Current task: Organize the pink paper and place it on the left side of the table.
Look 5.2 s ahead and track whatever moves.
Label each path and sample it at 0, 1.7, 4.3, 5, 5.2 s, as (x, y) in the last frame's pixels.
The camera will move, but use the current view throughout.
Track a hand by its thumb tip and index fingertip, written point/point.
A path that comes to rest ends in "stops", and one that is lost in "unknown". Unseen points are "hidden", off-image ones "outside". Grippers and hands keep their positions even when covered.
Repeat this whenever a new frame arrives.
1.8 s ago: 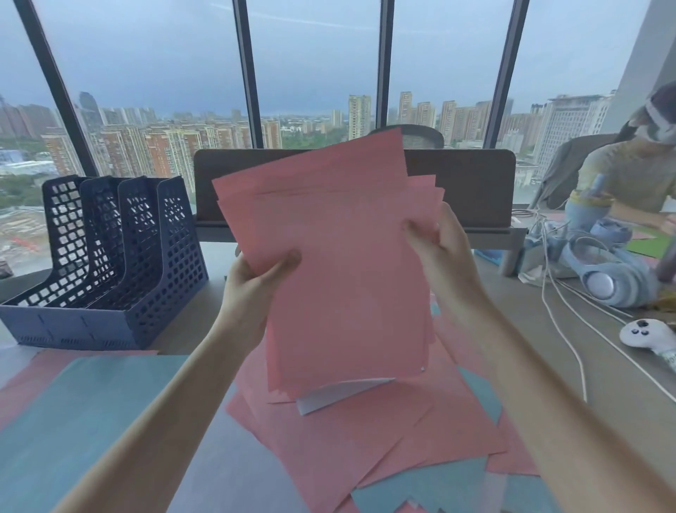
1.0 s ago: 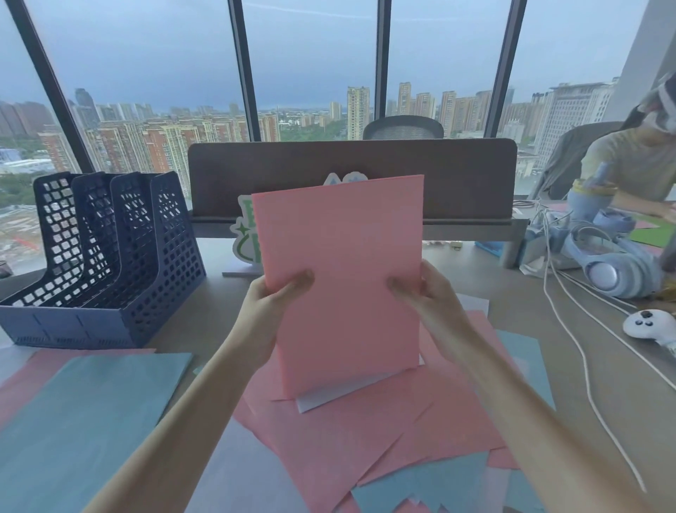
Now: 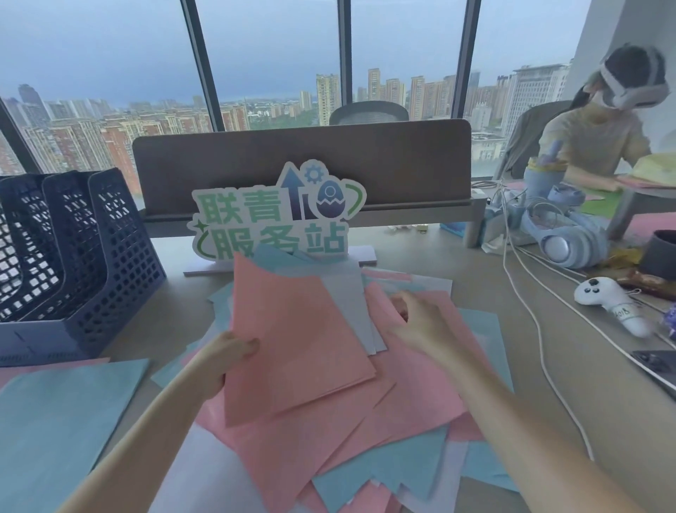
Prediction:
stack of pink paper: (290, 344) (265, 337) (301, 325) (298, 290) (309, 302)
left hand: (256, 348)/(262, 347) (230, 346)/(236, 342) (249, 312)/(258, 315) (259, 294)/(261, 266) (264, 296)/(268, 272)
right hand: (391, 329)/(391, 300) (361, 332)/(361, 315) (365, 333)/(362, 319) (353, 285)/(361, 262) (360, 292)/(354, 274)

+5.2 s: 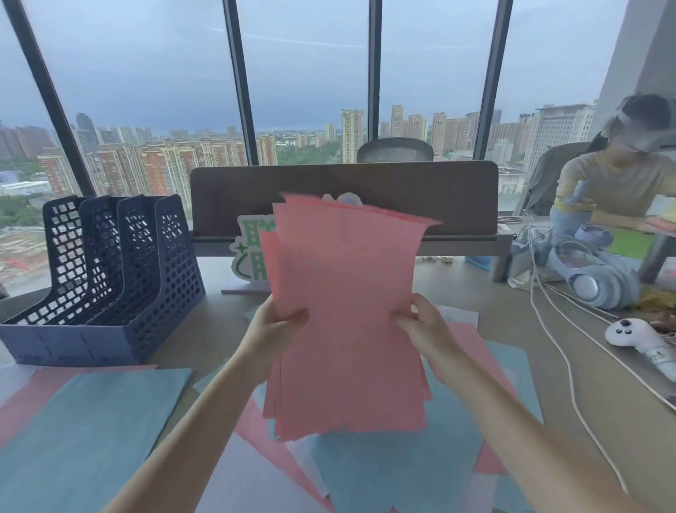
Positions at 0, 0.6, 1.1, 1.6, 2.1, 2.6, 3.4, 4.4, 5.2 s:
stack of pink paper: (346, 323) (351, 281) (344, 299) (355, 303) (348, 297) (303, 292) outside outside outside
neat stack of blue paper: (84, 436) (84, 436) (84, 436) (84, 436) (84, 436) (84, 436) (84, 436) (84, 436) (22, 476)
left hand: (306, 315)/(311, 293) (316, 286)/(314, 278) (317, 284)/(317, 276) (326, 310)/(330, 305) (319, 319)/(322, 319) (257, 322)/(265, 304) outside outside outside
right hand: (394, 316)/(388, 300) (395, 273)/(402, 263) (386, 210)/(382, 168) (398, 258)/(400, 243) (387, 304)/(387, 287) (341, 300)/(339, 293) (69, 510)/(119, 479) (131, 464)/(129, 450) (116, 456)/(117, 438)

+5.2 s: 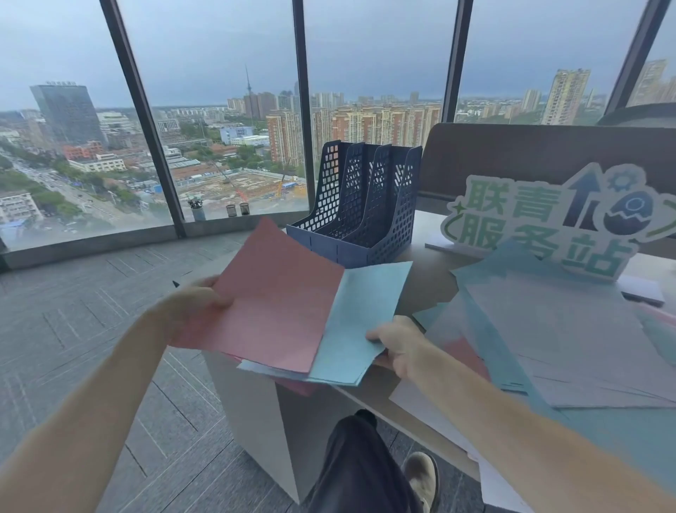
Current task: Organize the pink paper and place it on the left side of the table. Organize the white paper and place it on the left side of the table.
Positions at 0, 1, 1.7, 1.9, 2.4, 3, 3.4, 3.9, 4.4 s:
stack of pink paper: (269, 301) (269, 326) (287, 302) stops
stack of white paper: (576, 341) (576, 341) (576, 341) (576, 341) (576, 341) (590, 342) (593, 343) (617, 335) (623, 343)
neat stack of blue paper: (346, 323) (366, 313) (339, 342) (340, 327) stops
left hand: (226, 304)/(239, 289) (261, 316)/(270, 306) (272, 306)/(277, 298) (305, 296)/(313, 292) (474, 309)/(477, 306) (509, 314)/(507, 313) (517, 309)/(521, 307) (520, 308)/(517, 301) (538, 305)/(537, 302)
right hand: (367, 341)/(364, 328) (402, 324)/(399, 311) (387, 342)/(414, 311) (397, 339)/(413, 312) (577, 328)/(600, 328) (639, 347)/(657, 354) (648, 348)/(659, 354) outside/(669, 329) (659, 351)/(659, 345)

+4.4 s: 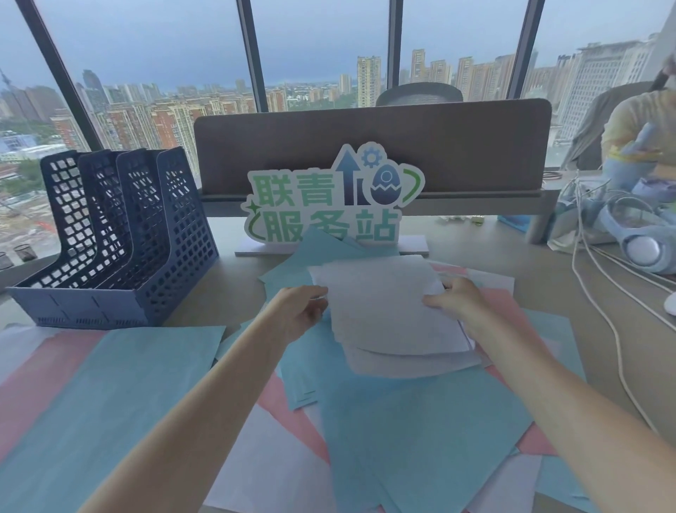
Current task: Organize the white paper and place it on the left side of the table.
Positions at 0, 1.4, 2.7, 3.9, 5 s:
stack of pink paper: (37, 383) (37, 383) (37, 383) (10, 415) (16, 412)
stack of white paper: (389, 312) (374, 252) outside outside outside
left hand: (327, 296)/(324, 295) (332, 257)/(331, 246) outside outside outside
right hand: (421, 303)/(422, 296) (426, 197)/(474, 128) (109, 341)/(89, 327) outside outside

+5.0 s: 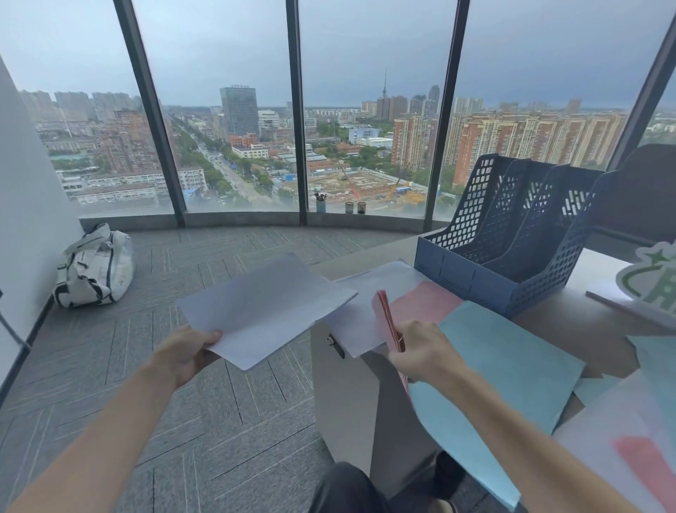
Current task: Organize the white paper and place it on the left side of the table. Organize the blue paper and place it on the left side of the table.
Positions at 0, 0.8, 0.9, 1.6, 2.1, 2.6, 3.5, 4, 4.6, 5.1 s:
stack of pink paper: (399, 317) (430, 309) (421, 307) (401, 317) (397, 310) stops
stack of white paper: (266, 309) (355, 304) (364, 301) (373, 287) (557, 300) stops
stack of blue paper: (657, 370) (657, 370) (657, 370) (657, 370) (657, 370) (657, 370) outside outside outside outside
left hand: (223, 335)/(224, 320) (303, 311)/(307, 300) (316, 310)/(320, 299) (334, 296)/(330, 284) (332, 283)/(338, 277) (535, 330)/(544, 332) outside outside outside outside
right hand: (402, 354)/(406, 358) (435, 327)/(448, 339) (426, 329)/(440, 338) (376, 348)/(384, 342) (369, 351)/(387, 341) (649, 391)/(656, 392) outside outside outside outside

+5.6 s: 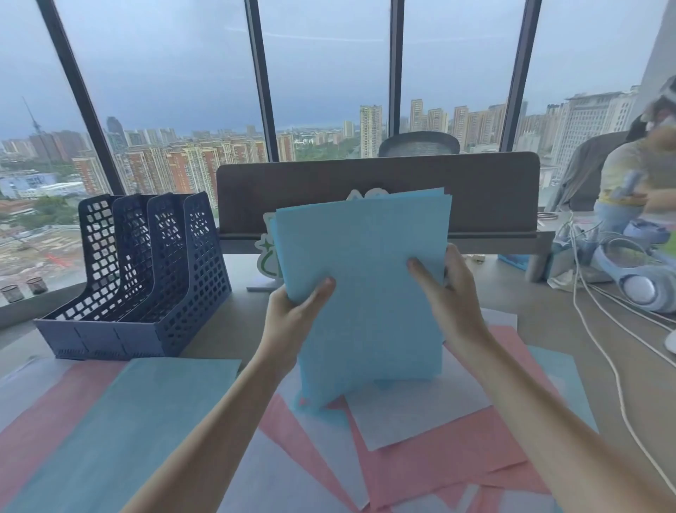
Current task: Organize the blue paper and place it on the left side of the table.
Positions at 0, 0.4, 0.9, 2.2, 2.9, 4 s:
stack of blue paper: (364, 296) (362, 294) (273, 360) (276, 353) (316, 344) (334, 299)
left hand: (333, 282)/(336, 280) (342, 321)/(342, 317) (241, 359)/(249, 361) (243, 354)/(252, 352) (285, 351)/(285, 336) (308, 313)/(315, 301)
right hand: (410, 260)/(416, 255) (397, 313)/(406, 300) (358, 385)/(370, 327) (356, 314)/(373, 319) (370, 311)/(384, 310) (385, 233)/(414, 173)

